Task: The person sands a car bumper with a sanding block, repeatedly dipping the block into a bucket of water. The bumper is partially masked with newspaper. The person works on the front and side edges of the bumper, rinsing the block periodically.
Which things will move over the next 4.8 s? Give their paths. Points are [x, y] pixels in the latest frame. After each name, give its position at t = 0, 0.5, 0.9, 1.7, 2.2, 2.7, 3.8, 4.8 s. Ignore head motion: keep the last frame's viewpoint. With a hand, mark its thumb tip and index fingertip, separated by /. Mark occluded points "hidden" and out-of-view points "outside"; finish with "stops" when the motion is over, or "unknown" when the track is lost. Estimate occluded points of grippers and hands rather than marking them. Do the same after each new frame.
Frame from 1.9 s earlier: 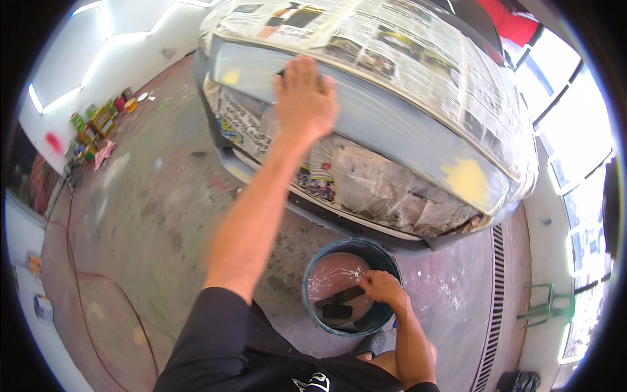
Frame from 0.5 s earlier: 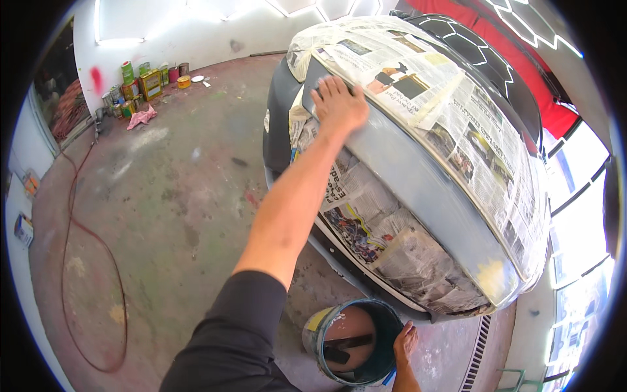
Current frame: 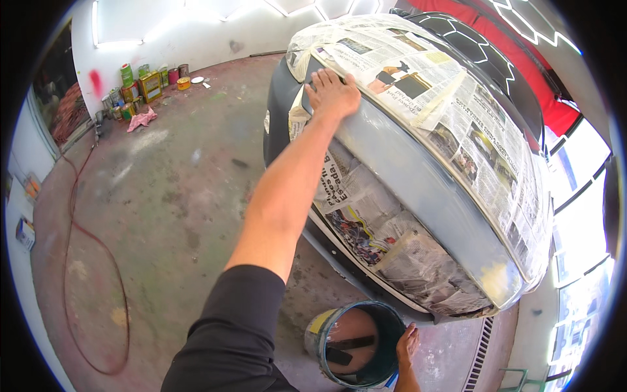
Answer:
black sanding block with sandpaper: [328, 82] [323, 80] [369, 119] [389, 150] [427, 178] hidden hidden [500, 263]
left hand: [352, 80]/[330, 71] [349, 78]/[328, 70] [397, 130]/[377, 105] [407, 158]/[392, 129] [429, 196]/[428, 161] [426, 187]/[424, 152] [467, 254]/[487, 226] [491, 283]/[508, 260]
right hand: [413, 325]/[408, 331] [412, 324]/[408, 330] [414, 325]/[409, 331] [414, 325]/[409, 330] [413, 326]/[407, 334] [412, 325]/[404, 334] [410, 322]/[397, 330] [411, 320]/[395, 328]

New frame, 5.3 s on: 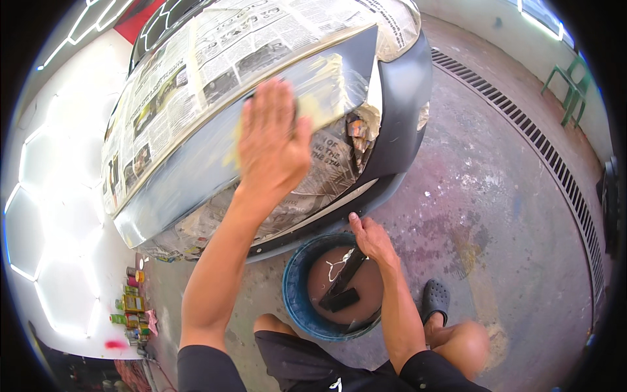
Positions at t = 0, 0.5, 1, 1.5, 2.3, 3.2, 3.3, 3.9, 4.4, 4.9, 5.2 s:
black sanding block with sandpaper: [269, 104] [308, 73] [312, 77] [323, 63] hidden [330, 71] [338, 95] [340, 83] [341, 73] [342, 61] [344, 66]
left hand: [319, 112]/[294, 76] [352, 89]/[325, 55] [346, 92]/[321, 58] [355, 80]/[326, 48] [278, 122]/[254, 89] [354, 96]/[347, 61] [364, 124]/[355, 85] [366, 97]/[353, 59] [370, 98]/[356, 61] [367, 95]/[356, 59] [372, 88]/[359, 53]
right hand: [354, 214]/[361, 233] [346, 217]/[354, 234] [349, 215]/[357, 234] [347, 215]/[356, 232] [346, 214]/[358, 231] [340, 216]/[352, 233] [346, 216]/[356, 233] [343, 214]/[352, 234] [342, 215]/[352, 231] stops

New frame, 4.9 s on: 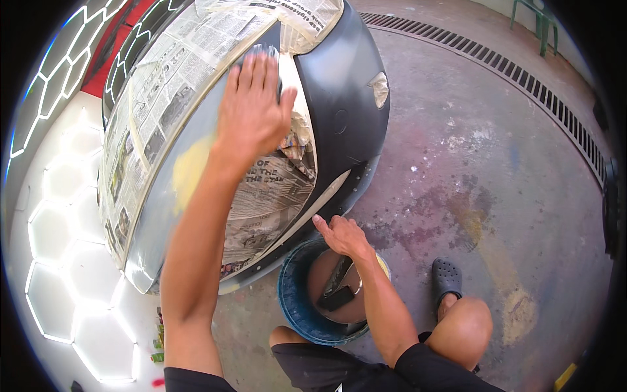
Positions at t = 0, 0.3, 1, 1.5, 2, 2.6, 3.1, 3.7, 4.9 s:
black sanding block with sandpaper: [255, 73] [258, 77] [265, 87] [249, 79] [241, 123] [206, 184] [196, 197] [215, 156] [164, 246]
left hand: [291, 97]/[270, 63] [294, 87]/[272, 56] [294, 91]/[265, 61] [285, 100]/[261, 67] [270, 149]/[266, 106] [228, 206]/[231, 171] [215, 217]/[217, 186] [232, 190]/[239, 155] [184, 263]/[178, 239]
right hand: [317, 218]/[336, 230] [313, 219]/[332, 231] [314, 218]/[334, 232] [317, 218]/[336, 234] [315, 219]/[335, 229] [319, 217]/[339, 230] [317, 214]/[337, 229] [322, 210]/[341, 227] [324, 209]/[345, 220]

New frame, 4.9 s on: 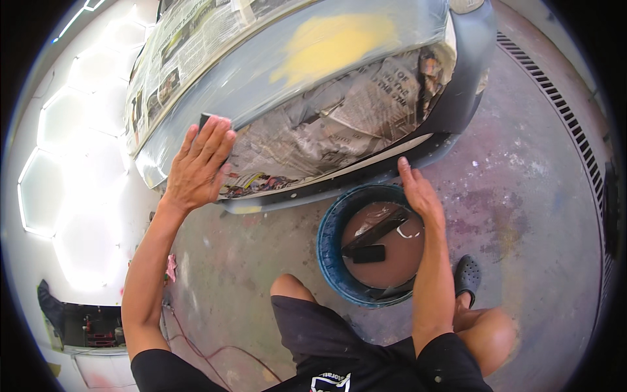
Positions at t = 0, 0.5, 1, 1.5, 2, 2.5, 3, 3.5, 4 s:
black sanding block with sandpaper: [215, 125] [255, 93] [276, 60] [223, 95] [213, 123] [223, 117] [182, 153] hidden hidden
left hand: [230, 157]/[243, 120] [288, 128]/[306, 81] [326, 95]/[317, 45] [266, 113]/[237, 76] [243, 111]/[204, 104] [229, 102]/[207, 109] [175, 142]/[169, 146] [147, 162]/[147, 165] [150, 156]/[146, 158]
right hand: [405, 158]/[409, 179] [403, 160]/[409, 182] [406, 160]/[413, 182] [401, 163]/[418, 175] [399, 164]/[422, 173] [407, 164]/[427, 169] [404, 161]/[428, 165] stops

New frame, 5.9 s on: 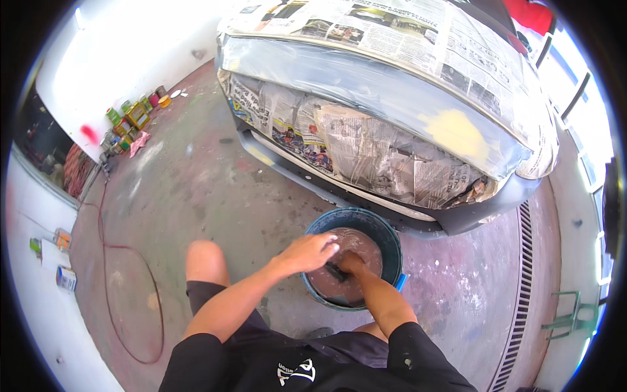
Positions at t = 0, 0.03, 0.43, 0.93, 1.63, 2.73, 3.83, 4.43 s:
black sanding block with sandpaper: hidden hidden [370, 244] [348, 86] [232, 54] [228, 51] [229, 42] [224, 56]
left hand: [339, 245]/[337, 236] [332, 244]/[330, 235] [308, 216]/[310, 210] [282, 235]/[288, 231] [273, 225]/[277, 225] [267, 226]/[271, 224] stops
right hand: [339, 255]/[344, 255] [338, 259]/[342, 259] [373, 242]/[371, 236] [340, 98]/[356, 70] [228, 73]/[232, 50] [217, 64]/[230, 43] [218, 54]/[230, 35] [216, 75]/[224, 54]

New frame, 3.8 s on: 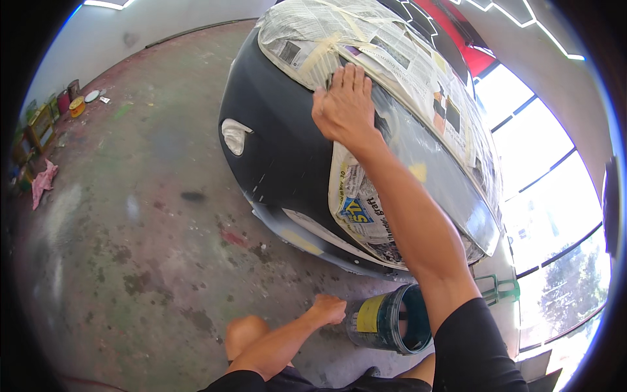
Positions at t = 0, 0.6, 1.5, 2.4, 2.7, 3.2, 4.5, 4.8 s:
black sanding block with sandpaper: [345, 82] [368, 122] [380, 110] [370, 142] [368, 151] [347, 91] [383, 137] [361, 108]
left hand: [340, 314]/[335, 309] [333, 315]/[327, 310] [333, 324]/[327, 321] [330, 322]/[324, 318] [324, 320]/[321, 318] [329, 316]/[326, 313] [325, 324]/[322, 323] [323, 319]/[319, 317]
right hand: [317, 89]/[340, 67] [340, 145]/[358, 112] [356, 130]/[374, 99] [344, 161]/[360, 124] [340, 169]/[356, 130] [323, 106]/[342, 75] [365, 169]/[370, 129] [338, 131]/[353, 95]

